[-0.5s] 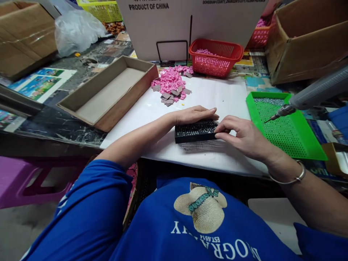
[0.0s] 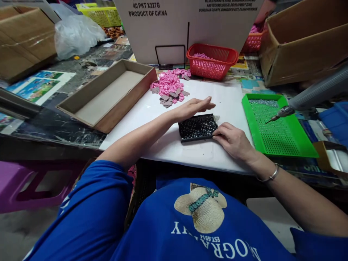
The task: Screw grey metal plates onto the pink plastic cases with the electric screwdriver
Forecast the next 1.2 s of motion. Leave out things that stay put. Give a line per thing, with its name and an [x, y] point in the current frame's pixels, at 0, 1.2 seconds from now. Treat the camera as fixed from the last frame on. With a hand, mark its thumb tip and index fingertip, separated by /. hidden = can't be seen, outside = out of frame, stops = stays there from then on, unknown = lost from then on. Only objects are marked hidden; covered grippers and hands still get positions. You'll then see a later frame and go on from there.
black screw holder tray: [198, 128] [206, 139]
left hand: [215, 96]/[217, 110] [147, 157]/[158, 136]
right hand: [214, 135]/[214, 137] [228, 171]/[207, 165]

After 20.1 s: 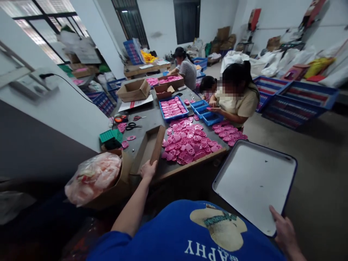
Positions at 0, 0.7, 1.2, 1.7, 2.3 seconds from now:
shallow cardboard box tray: [148, 149] [151, 153] [140, 156] hidden hidden
white enamel tray with dark rim: hidden [194, 140] [164, 152] [157, 153] [154, 158]
left hand: [156, 161]/[152, 164] [162, 162]/[161, 164] [144, 159]/[149, 165] [141, 165]/[141, 167] [140, 169]/[138, 170]

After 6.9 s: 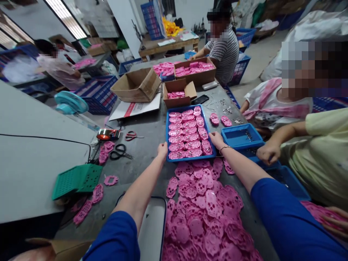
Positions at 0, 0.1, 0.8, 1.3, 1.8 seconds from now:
blue tray of pink plastic cases: [189, 133] [189, 133] [187, 134] [187, 144] outside
right hand: [207, 133]/[209, 133] [206, 132]/[209, 133] [206, 132]/[208, 134] [212, 142]/[212, 144] outside

